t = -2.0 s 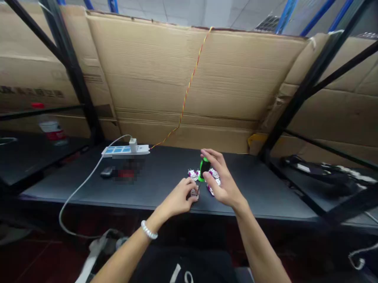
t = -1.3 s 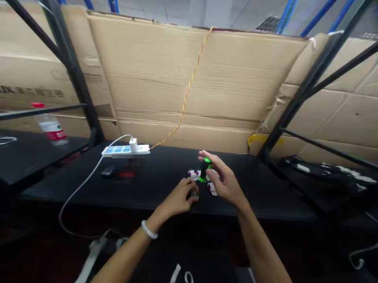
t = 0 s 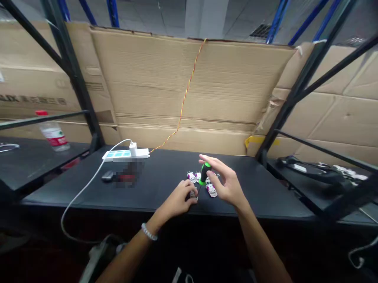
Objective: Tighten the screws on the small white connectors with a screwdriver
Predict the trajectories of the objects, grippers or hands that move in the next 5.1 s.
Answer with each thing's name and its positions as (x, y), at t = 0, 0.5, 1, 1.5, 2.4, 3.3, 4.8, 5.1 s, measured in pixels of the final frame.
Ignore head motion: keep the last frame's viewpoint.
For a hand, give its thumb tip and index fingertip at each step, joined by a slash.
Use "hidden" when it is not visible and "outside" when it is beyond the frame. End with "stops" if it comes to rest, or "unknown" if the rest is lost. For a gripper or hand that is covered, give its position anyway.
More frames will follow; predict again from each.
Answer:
green and black screwdriver: (204, 176) (204, 175) (204, 174) (205, 173) (247, 175) (259, 175) (266, 174) (267, 174)
small white and purple connector: (193, 193) (193, 193) (193, 193) (194, 193) (165, 179) (174, 176) stops
small white and purple connector: (211, 190) (211, 190) (211, 190) (211, 190) (211, 190) (198, 194) (204, 194) (204, 194)
left hand: (197, 200)/(197, 199) (196, 201)/(197, 199) (196, 200)/(197, 199) (196, 200)/(196, 199) (169, 183)/(172, 180) (196, 200)/(200, 195) (214, 192)/(218, 197) (215, 195)/(219, 195)
right hand: (207, 171)/(200, 159) (207, 172)/(202, 159) (202, 171)/(202, 160) (201, 169)/(204, 158) (252, 169)/(260, 161) (266, 169)/(275, 161) (274, 169)/(285, 162) (276, 169)/(286, 163)

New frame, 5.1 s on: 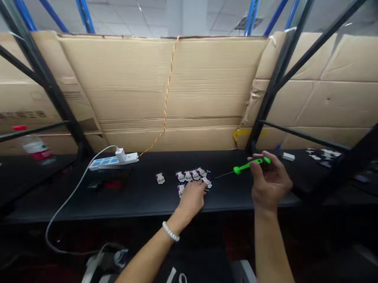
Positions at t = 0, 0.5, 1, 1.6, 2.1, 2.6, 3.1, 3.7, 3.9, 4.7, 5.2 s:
green and black screwdriver: (244, 167) (243, 167) (225, 177) (202, 189) (200, 192) (200, 195) (201, 198) (204, 198) (209, 201) (205, 191) (199, 193)
left hand: (203, 192)/(208, 192) (203, 190)/(207, 194) (190, 192)/(192, 195) (181, 190)/(186, 195) (181, 189)/(185, 191) (182, 187)/(184, 187) (183, 189)/(183, 192) (180, 194)/(187, 195) (181, 198)/(190, 200) (180, 188)/(182, 192) (177, 188)/(181, 192)
right hand: (250, 161)/(260, 154) (249, 161)/(259, 153) (222, 175)/(210, 171) (189, 188)/(188, 190) (186, 191)/(185, 190) (189, 190)/(184, 190) (188, 194)/(183, 195) (190, 196)/(186, 198) (191, 201)/(190, 203) (190, 193)/(190, 192) (184, 191)/(184, 194)

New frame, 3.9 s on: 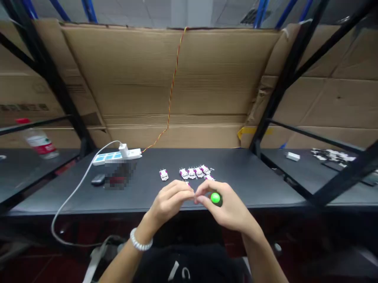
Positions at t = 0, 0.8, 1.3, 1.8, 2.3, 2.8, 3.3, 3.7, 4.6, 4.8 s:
green and black screwdriver: (216, 199) (210, 189) (205, 190) (206, 188) (205, 186) (201, 187) (204, 185) (210, 183) stops
left hand: (187, 195)/(196, 198) (184, 185)/(187, 190) (182, 185)/(186, 189) (187, 186)/(188, 188) (185, 186)/(189, 190) (184, 189)/(187, 192) stops
right hand: (198, 198)/(196, 201) (195, 191)/(195, 189) (190, 188)/(189, 192) (193, 184)/(191, 187) (192, 185)/(190, 188) (192, 188)/(190, 191) (195, 184)/(193, 189) (199, 182)/(198, 186) stops

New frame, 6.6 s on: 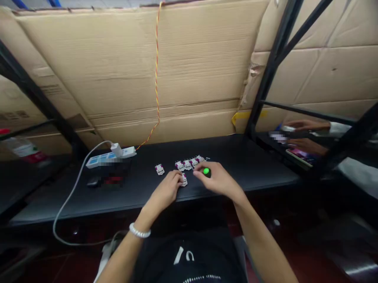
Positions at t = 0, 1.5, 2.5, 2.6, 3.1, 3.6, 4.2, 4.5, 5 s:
green and black screwdriver: (207, 172) (221, 172) (196, 180) (196, 180) (196, 180) (195, 182) (194, 183) (199, 181) (201, 180)
left hand: (180, 182)/(184, 185) (184, 183)/(187, 186) (187, 188)/(189, 183) (187, 188)/(189, 183) (187, 188)/(189, 183) (187, 187)/(188, 181) (188, 187)/(189, 180) (156, 169)/(158, 163) (114, 164)/(115, 162)
right hand: (195, 172)/(195, 175) (221, 173)/(209, 157) (192, 182)/(189, 181) (191, 182)/(189, 181) (192, 182)/(189, 181) (192, 183)/(187, 180) (191, 184)/(186, 183) (194, 181)/(190, 181) (194, 181)/(190, 182)

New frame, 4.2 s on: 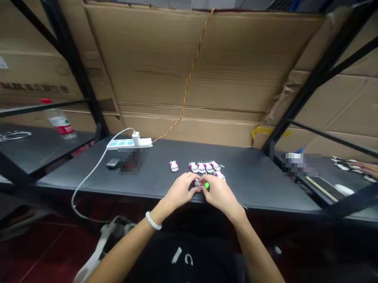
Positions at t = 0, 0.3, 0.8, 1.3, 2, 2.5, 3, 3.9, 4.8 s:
green and black screwdriver: (207, 186) (213, 186) (216, 185) (216, 187) (211, 186) (208, 186) (207, 187) (213, 184) (219, 166)
left hand: (200, 189)/(202, 182) (174, 164)/(176, 159) (134, 150)/(134, 148) (202, 189)/(206, 184) (198, 185)/(201, 187) (196, 183)/(199, 186) (196, 183)/(198, 186) (197, 185)/(199, 188) (196, 187)/(199, 188)
right hand: (203, 187)/(199, 185) (208, 185)/(204, 184) (209, 185)/(205, 185) (209, 185)/(205, 187) (205, 186)/(201, 186) (203, 185)/(199, 187) (204, 187)/(199, 188) (209, 187)/(205, 182) (222, 163)/(227, 152)

